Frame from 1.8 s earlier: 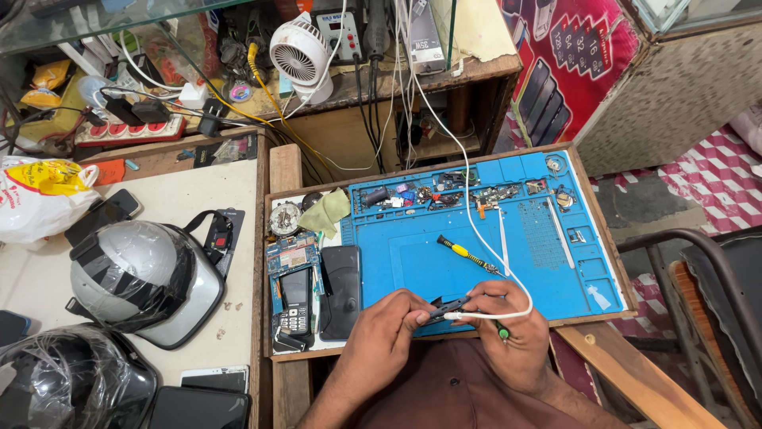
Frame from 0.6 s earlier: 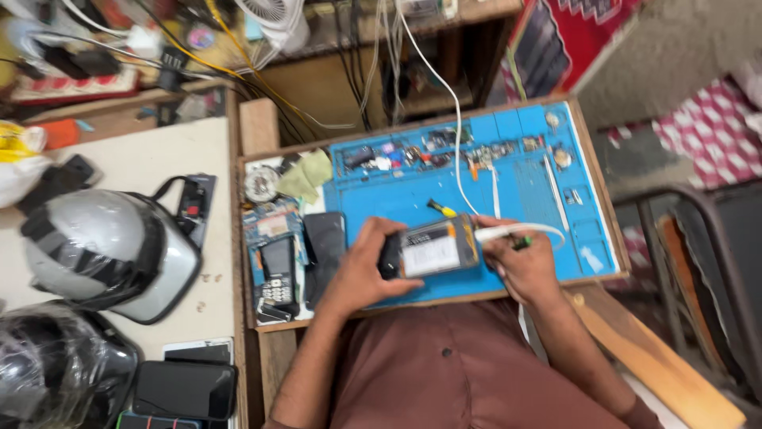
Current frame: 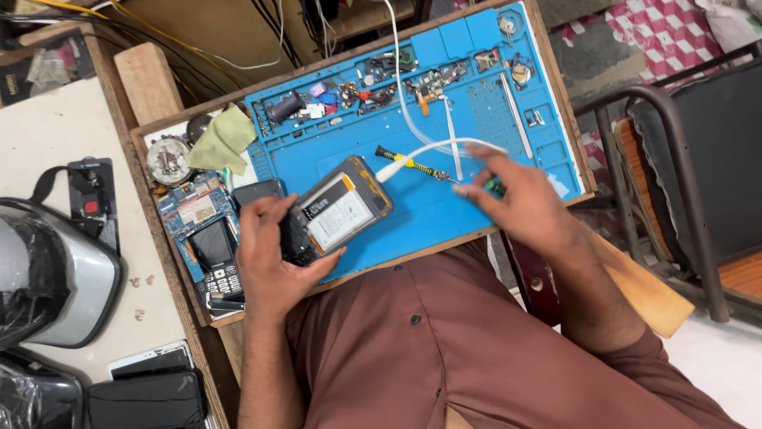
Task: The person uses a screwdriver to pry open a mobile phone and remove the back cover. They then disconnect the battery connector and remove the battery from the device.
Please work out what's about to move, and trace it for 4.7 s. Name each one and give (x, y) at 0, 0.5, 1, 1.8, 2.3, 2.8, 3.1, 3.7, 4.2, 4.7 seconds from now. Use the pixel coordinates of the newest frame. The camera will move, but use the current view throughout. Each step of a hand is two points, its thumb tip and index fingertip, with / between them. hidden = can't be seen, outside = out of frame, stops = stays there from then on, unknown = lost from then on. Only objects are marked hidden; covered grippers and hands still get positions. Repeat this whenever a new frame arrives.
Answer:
opened smartphone with exposed battery: (336, 211) (367, 198) (376, 194) (376, 211) (373, 211) (371, 198) stops
green-handled screwdriver: (492, 187) (510, 169) (486, 219) (433, 183) (420, 151) (453, 182) (446, 207) (393, 178) (393, 158) (394, 155)
white charging cable: (402, 107) (472, 93) (484, 102) (441, 63) (435, 58) stops
yellow and black screwdriver: (414, 164) (414, 164) (414, 164) (414, 164) (399, 142) stops
left hand: (340, 248)/(290, 196) (365, 234)/(326, 183) (371, 233)/(337, 179) (371, 243)/(340, 190) (363, 246)/(338, 190) (362, 234)/(336, 173) (362, 229)/(336, 170) (355, 232)/(335, 165) (353, 234)/(344, 171) (357, 236)/(345, 169)
right hand: (464, 195)/(472, 152) (489, 156)/(490, 137) (464, 227)/(454, 202) (418, 180)/(417, 163) (423, 153)/(423, 143) (426, 175)/(431, 170) (427, 207)/(426, 189) (394, 182)/(386, 162) (388, 170)/(392, 160) (388, 166)/(395, 154)

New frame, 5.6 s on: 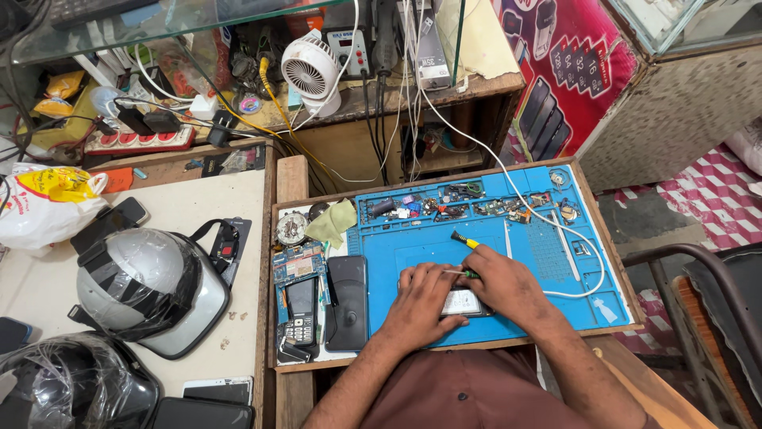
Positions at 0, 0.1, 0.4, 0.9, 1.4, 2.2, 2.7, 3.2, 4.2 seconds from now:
green-handled screwdriver: (467, 274) (470, 277) (475, 285) (482, 284) (487, 279) (485, 287) (485, 285) stops
left hand: (465, 326)/(457, 271) (463, 324)/(457, 270) (461, 317)/(456, 271) (462, 310)/(454, 267) (460, 306)/(454, 268) stops
right hand: (463, 279)/(467, 266) (464, 290)/(469, 270) (470, 331)/(467, 264) (471, 318)/(477, 256) (472, 297)/(480, 270) (466, 324)/(474, 268) (466, 324)/(478, 270) (470, 302)/(477, 273) (467, 304)/(481, 274)

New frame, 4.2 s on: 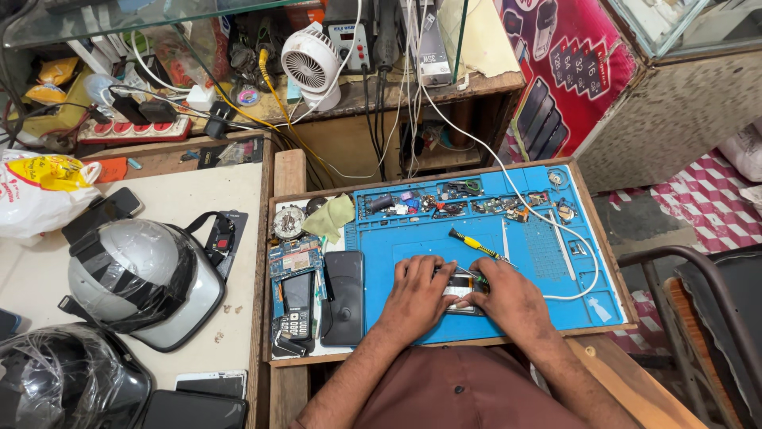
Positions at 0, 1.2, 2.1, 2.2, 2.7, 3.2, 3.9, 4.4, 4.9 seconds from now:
green-handled screwdriver: (479, 279) (484, 276) (485, 277) (485, 277) (485, 283) (482, 294) (478, 288) (476, 290) (482, 284)
left hand: (453, 300)/(453, 263) (455, 300)/(451, 264) (455, 300)/(450, 265) (455, 300)/(450, 265) (454, 300)/(451, 265) (455, 299)/(450, 265) (454, 298)/(449, 264) (454, 296)/(447, 264) (460, 324)/(454, 261)
right hand: (464, 300)/(478, 271) (467, 289)/(482, 270) (467, 289)/(483, 270) (467, 288)/(482, 269) (467, 294)/(481, 264) (461, 329)/(478, 262) (459, 320)/(479, 265) (459, 315)/(478, 261) (467, 307)/(482, 266)

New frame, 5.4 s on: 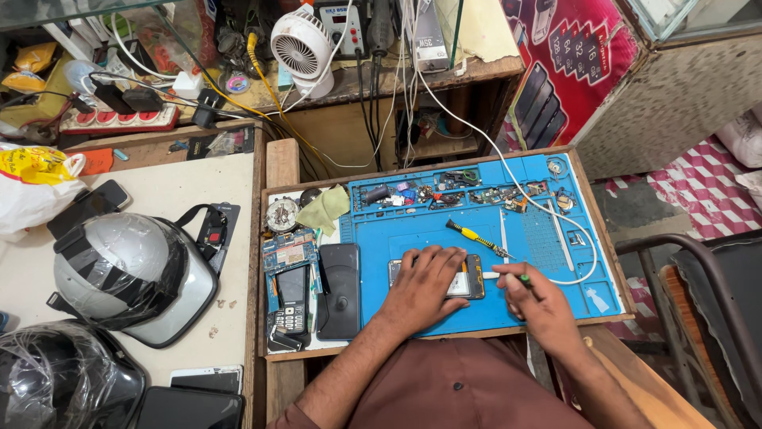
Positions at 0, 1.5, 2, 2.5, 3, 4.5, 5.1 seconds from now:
opened smartphone with exposed battery: (438, 278) (432, 274) stops
green-handled screwdriver: (522, 279) hidden hidden hidden (504, 291) (491, 298) (487, 290)
left hand: (465, 307)/(462, 252) (454, 301)/(450, 252) (451, 297)/(446, 262) (439, 305)/(442, 270) (454, 298)/(451, 284) (445, 307)/(441, 272) (443, 301)/(431, 270)
right hand: (510, 280)/(494, 270) (478, 303)/(461, 278) (478, 311)/(464, 297) (486, 304)/(465, 291) (483, 299)/(473, 284) (478, 295)/(476, 280) (485, 291)/(474, 272)

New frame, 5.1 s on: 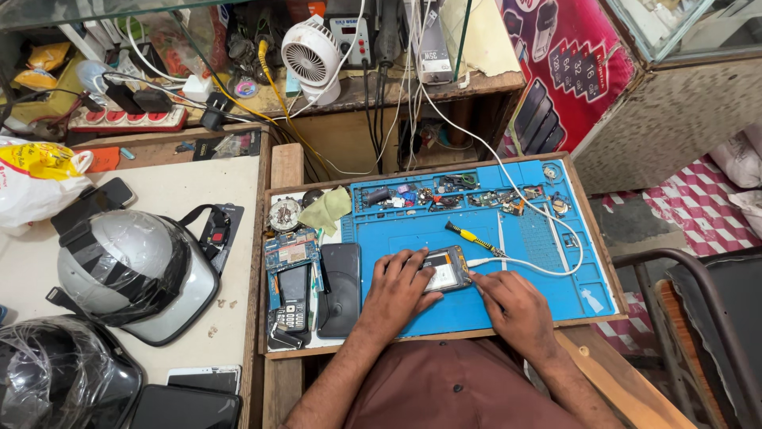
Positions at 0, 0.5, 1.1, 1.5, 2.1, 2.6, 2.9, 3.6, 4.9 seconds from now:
opened smartphone with exposed battery: (426, 272) (427, 275) (428, 269) (430, 275) (430, 276) (425, 273) (419, 277) (414, 279) (429, 290)
green-handled screwdriver: (483, 290) (485, 290) (497, 288) (505, 287) (505, 292) (489, 295) (488, 303) (483, 302) (489, 300)
left hand: (440, 300)/(429, 271) (439, 300)/(427, 271) (442, 290)/(429, 275) (442, 291)/(428, 281) (442, 293)/(427, 283) (420, 291)/(433, 273) (429, 292)/(435, 278) (443, 292)/(440, 276) (451, 300)/(447, 286)
right hand: (481, 291)/(471, 272) (482, 287)/(472, 273) (492, 288)/(482, 275) (496, 294)/(481, 279) (496, 297)/(478, 283) (491, 297)/(473, 278) (480, 300)/(469, 285) (472, 304)/(463, 289) (485, 304)/(475, 287)

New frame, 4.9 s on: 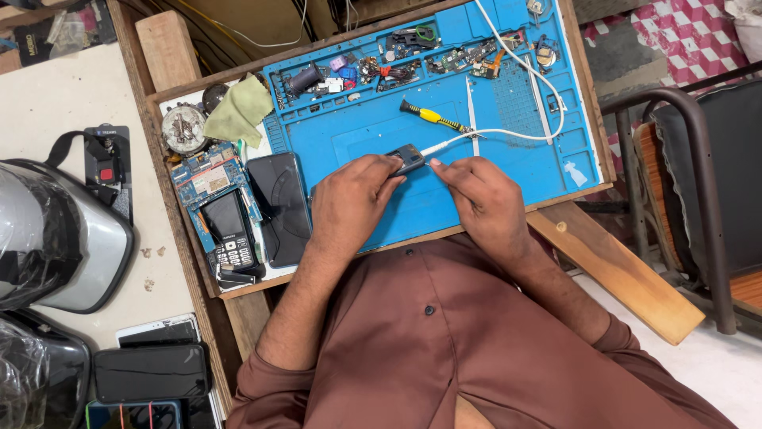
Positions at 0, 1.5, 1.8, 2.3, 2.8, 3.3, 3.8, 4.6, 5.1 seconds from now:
opened smartphone with exposed battery: (375, 173) (365, 179) (364, 178) (365, 177) (365, 172) (351, 175) (352, 169) (354, 164) (350, 160)
green-handled screwdriver: (450, 174) (462, 193) (464, 191) (444, 183) (440, 183) (435, 182) (415, 175) (411, 171) (415, 161)
left hand: (404, 181)/(397, 164) (405, 191)/(399, 173) (406, 194)/(401, 176) (405, 191)/(400, 172) (407, 187)/(399, 167) (398, 190)/(389, 172) (392, 191)/(390, 172) (381, 189)/(377, 175) (371, 191)/(374, 178)
right hand: (445, 179)/(432, 161) (441, 185)/(431, 170) (443, 187)/(433, 176) (439, 180)/(431, 170) (445, 187)/(428, 166) (430, 184)/(423, 169) (406, 190)/(402, 163) (411, 184)/(407, 169) (409, 176)/(412, 164)

